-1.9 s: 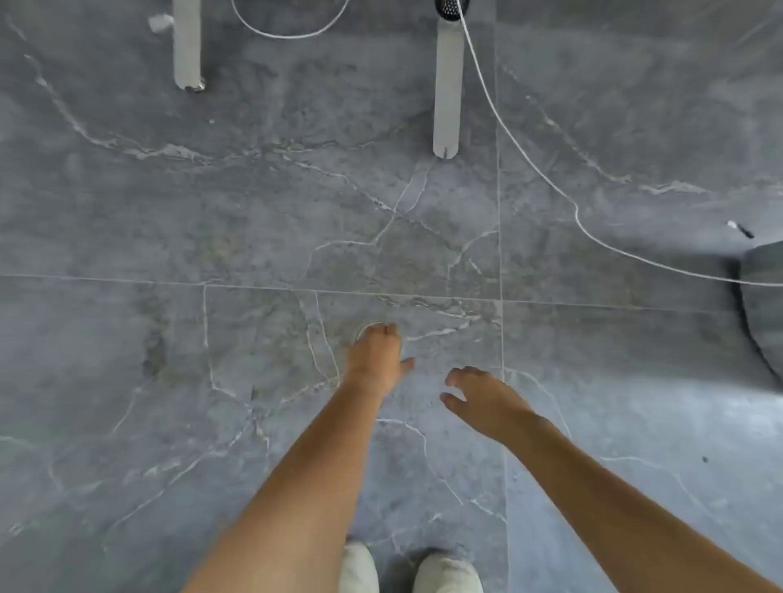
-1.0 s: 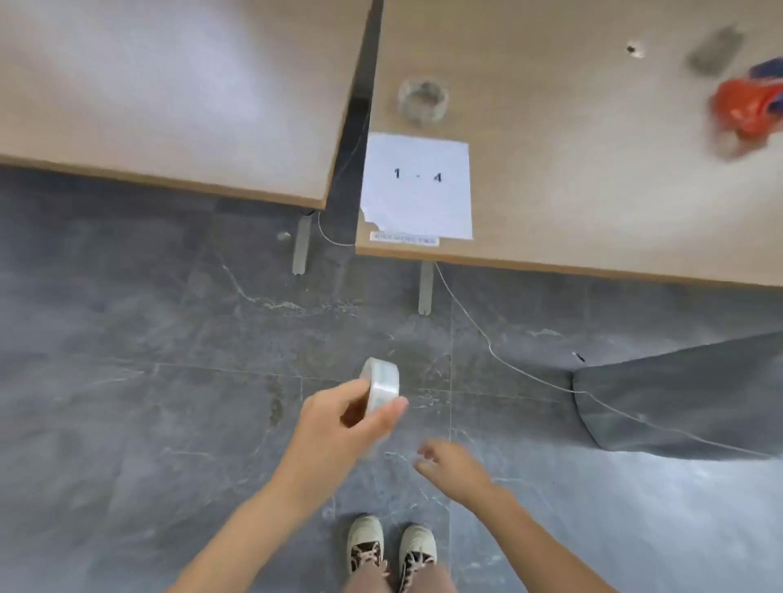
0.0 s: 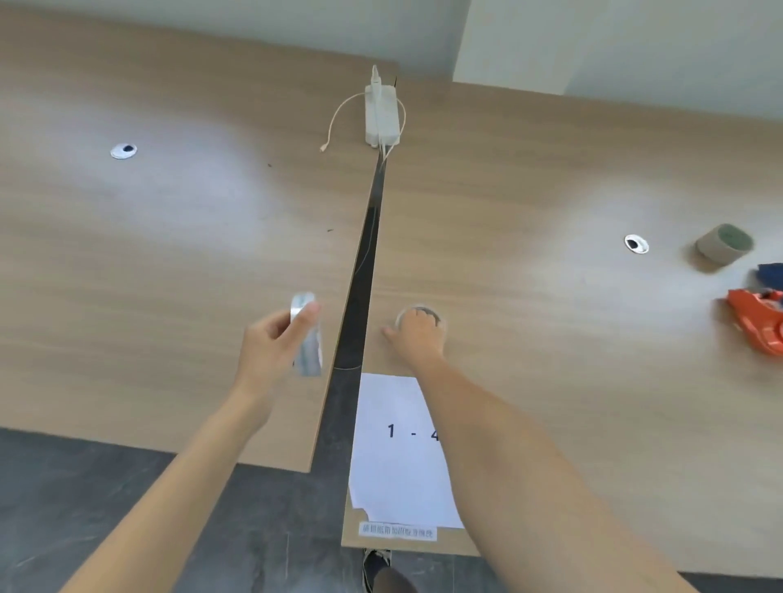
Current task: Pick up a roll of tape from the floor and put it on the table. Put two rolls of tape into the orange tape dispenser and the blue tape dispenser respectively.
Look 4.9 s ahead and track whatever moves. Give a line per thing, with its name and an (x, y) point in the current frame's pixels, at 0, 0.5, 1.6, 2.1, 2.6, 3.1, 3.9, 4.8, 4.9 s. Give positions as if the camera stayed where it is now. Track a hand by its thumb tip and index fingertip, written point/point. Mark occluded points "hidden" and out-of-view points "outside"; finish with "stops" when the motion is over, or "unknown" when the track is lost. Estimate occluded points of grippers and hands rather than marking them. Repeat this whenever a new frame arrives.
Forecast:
narrow clear tape roll: (306, 334) (316, 306) (43, 357) outside outside outside outside outside outside
narrow tape roll with printed core: (420, 322) (399, 309) (89, 369) outside outside outside outside outside outside
left hand: (316, 300)/(305, 341) (326, 270)/(322, 301) (3, 320)/(44, 359) outside outside outside outside outside outside
right hand: (386, 324)/(407, 321) (393, 295)/(403, 306) (68, 365)/(33, 376) outside outside outside outside outside outside

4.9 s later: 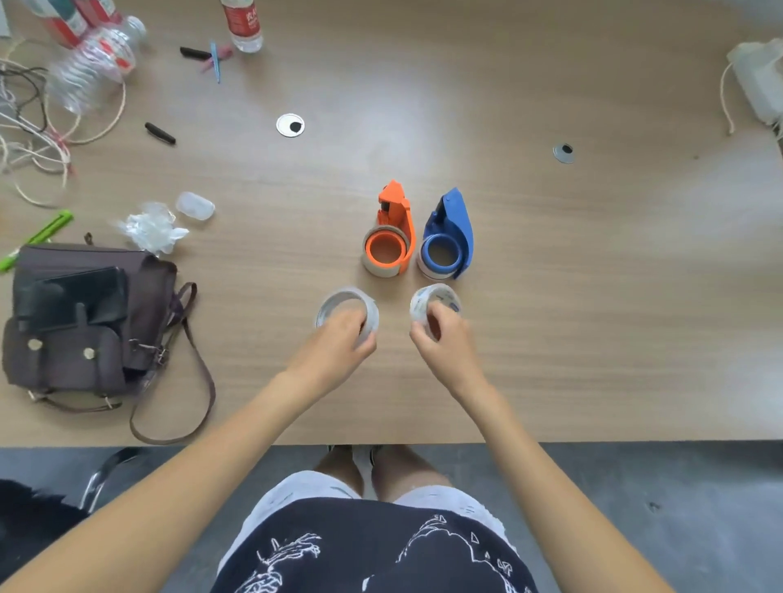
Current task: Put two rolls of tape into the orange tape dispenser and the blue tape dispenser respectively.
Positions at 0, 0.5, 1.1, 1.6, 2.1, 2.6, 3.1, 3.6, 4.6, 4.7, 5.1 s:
narrow clear tape roll: (347, 314) (357, 316) (365, 321) (357, 330) stops
narrow tape roll with printed core: (436, 309) (438, 320) (427, 317) (435, 326) stops
orange tape dispenser: (390, 230) (390, 230) (390, 230) (392, 228) (401, 241) (391, 271) (371, 274) (371, 274) (362, 264) (366, 265) (368, 270)
wide tape roll with green patterned core: (385, 251) (385, 251) (385, 251) (384, 249) (382, 257) (381, 273) (366, 260) (366, 261) (516, 291) stops
left hand: (370, 329)/(354, 335) (363, 368)/(363, 347) (380, 322)/(368, 307) (368, 258)/(359, 247) (354, 243)/(369, 253) (379, 253)/(393, 268) (364, 232)/(377, 254) (362, 232)/(375, 255) (351, 223)/(370, 237) (355, 223)/(374, 239) (357, 229)/(376, 246)
right hand: (416, 325)/(432, 333) (420, 361)/(427, 350) (408, 307)/(427, 309) (401, 244)/(412, 249) (401, 272)/(395, 271) (396, 287)/(377, 295) (383, 291)/(361, 305) (363, 281)/(381, 241) (504, 310)/(529, 271) (502, 312)/(533, 266) (430, 364)/(435, 346)

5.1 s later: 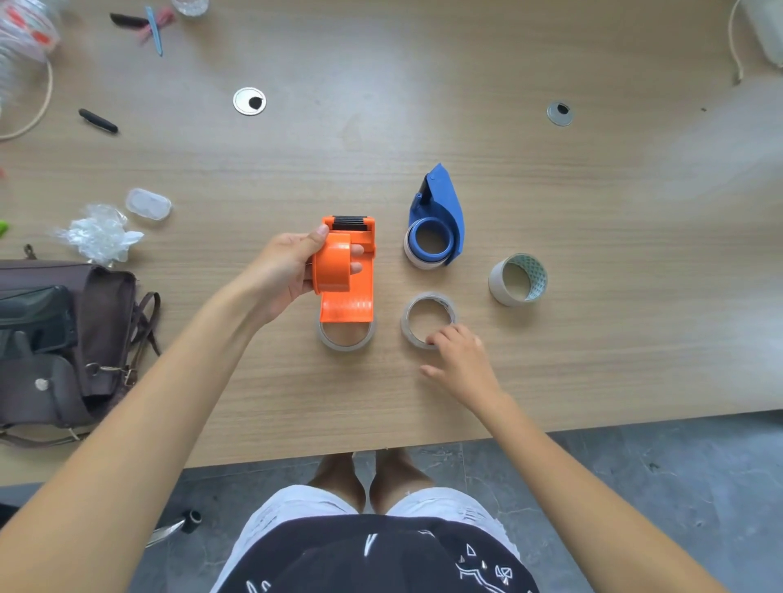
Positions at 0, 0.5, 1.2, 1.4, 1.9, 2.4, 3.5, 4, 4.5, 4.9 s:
narrow tape roll with printed core: (429, 320) (433, 316) (380, 285) (365, 280) (365, 275) (359, 277) (352, 291) (358, 315) (369, 305) (369, 298)
orange tape dispenser: (346, 269) (358, 282) (370, 279) (374, 293) (379, 282) (373, 279) (382, 296) (375, 328) (384, 319) (390, 308)
left hand: (328, 225)/(352, 242) (340, 237)/(365, 255) (350, 237)/(377, 263) (375, 249)/(392, 271) (378, 248)/(396, 263) (372, 250)/(389, 263) (367, 238)/(381, 276) (378, 283)/(385, 309) (384, 279)/(387, 301) (376, 285)/(380, 305)
right hand: (424, 363)/(428, 342) (437, 330)/(435, 325) (371, 300)/(378, 297) (356, 305)/(388, 286) (388, 311)/(353, 338) (367, 337)/(347, 320) (369, 315)/(358, 310) (406, 281)/(386, 276) (398, 270)/(406, 249) (422, 258)/(415, 252)

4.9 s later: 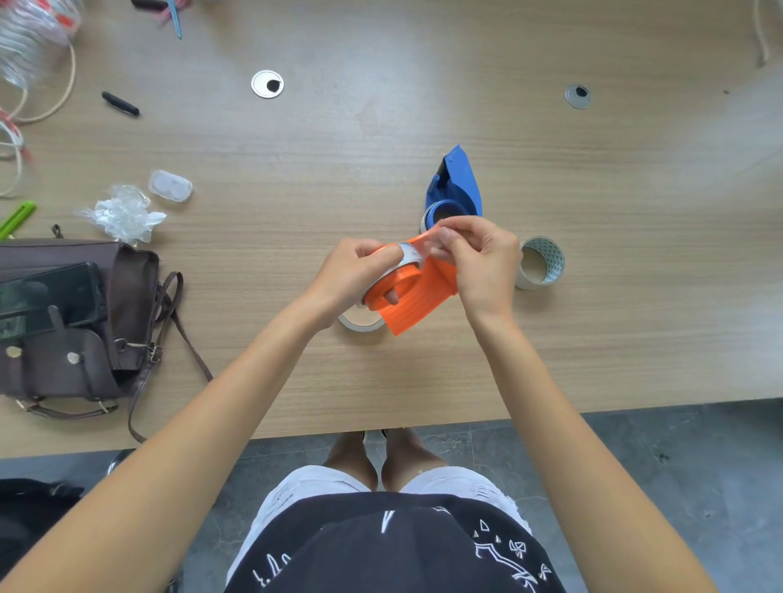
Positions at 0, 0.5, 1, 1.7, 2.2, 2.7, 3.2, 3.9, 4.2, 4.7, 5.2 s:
narrow tape roll with printed core: (391, 274) (387, 276) (379, 282) (377, 290) (381, 295) (381, 303) (387, 296) (388, 294) (391, 290) (396, 287) (403, 282)
orange tape dispenser: (414, 282) (419, 282) (418, 280) (416, 289) (422, 293) (428, 300) (437, 290) (438, 286) (438, 283) (441, 280) (447, 275)
left hand: (400, 260)/(404, 279) (402, 241)/(398, 276) (419, 250)/(410, 278) (409, 255)/(408, 275) (410, 257)/(414, 275) (415, 270)/(415, 289) (422, 283)/(411, 291) (416, 281)/(405, 288) (419, 276)/(413, 282) (422, 274)/(414, 283) (429, 273)/(417, 282)
right hand: (444, 235)/(437, 229) (459, 224)/(458, 232) (473, 218)/(471, 226) (485, 232)/(483, 234) (497, 223)/(495, 233) (502, 232)/(500, 240) (476, 231)/(472, 247) (468, 238)/(461, 247) (476, 233)/(473, 237) (470, 243)/(462, 245) (472, 232)/(472, 234)

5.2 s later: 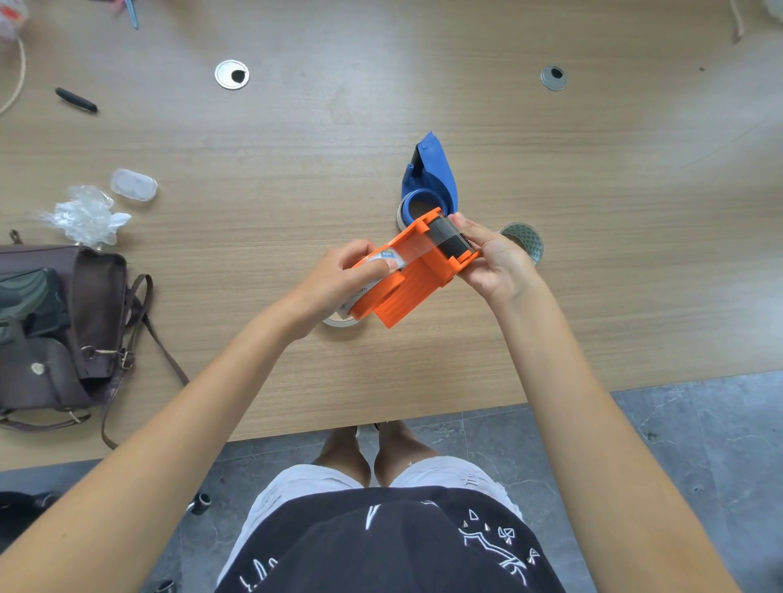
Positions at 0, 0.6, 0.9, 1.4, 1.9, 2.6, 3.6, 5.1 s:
narrow tape roll with printed core: (373, 275) (378, 263) (383, 263) (381, 265) (378, 266) (305, 157) hidden (313, 159)
orange tape dispenser: (412, 267) (413, 258) (414, 260) (417, 264) (409, 273) (328, 170) (321, 163) (321, 163)
blue tape dispenser: (429, 181) (429, 181) (429, 181) (429, 181) (429, 181) (429, 181) (429, 181) (415, 172)
white tape roll: hidden hidden hidden hidden hidden (411, 210) (411, 210) (407, 165)
left hand: (397, 265)/(389, 275) (396, 262)/(385, 270) (399, 265)/(392, 269) (402, 266)/(413, 249) (398, 258)/(416, 237) (298, 143)/(328, 166) (289, 106)/(282, 88) (412, 146)/(420, 157)
right hand: (444, 221)/(445, 223) (441, 229)/(433, 226) (436, 238)/(443, 236) (441, 252)/(432, 244) (434, 263)/(410, 256) (319, 174)/(315, 183) (404, 127)/(428, 107) (421, 201)/(408, 197)

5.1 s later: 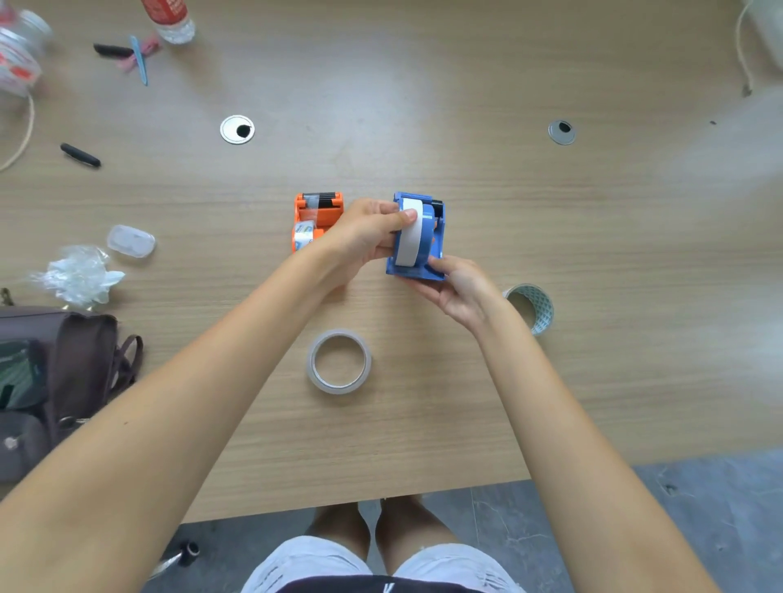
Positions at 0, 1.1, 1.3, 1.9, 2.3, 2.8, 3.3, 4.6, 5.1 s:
narrow clear tape roll: (339, 362) (339, 362) (339, 362) (339, 362) (339, 362) (364, 369) (443, 366) (407, 264) (417, 271)
blue tape dispenser: (418, 236) (401, 232) (392, 224) (394, 233) (382, 244) (388, 255) (397, 269) (406, 280) (413, 281)
white tape roll: (410, 232) (491, 194) (529, 218) (506, 250) stops
left hand: (415, 215)/(424, 223) (393, 194)/(409, 207) (380, 187)/(400, 196) (381, 197)/(400, 205) (372, 208)/(392, 218) (376, 223)/(394, 228) (385, 240)/(405, 243) (421, 253)/(435, 256) (419, 298)/(433, 256)
right hand: (425, 266)/(411, 259) (472, 202)/(492, 168) (498, 229)/(534, 205) (480, 229)/(519, 218) (352, 349)/(378, 353) (385, 374)/(394, 363) (462, 370)/(468, 354) (406, 276)/(417, 231) (417, 247)/(409, 233)

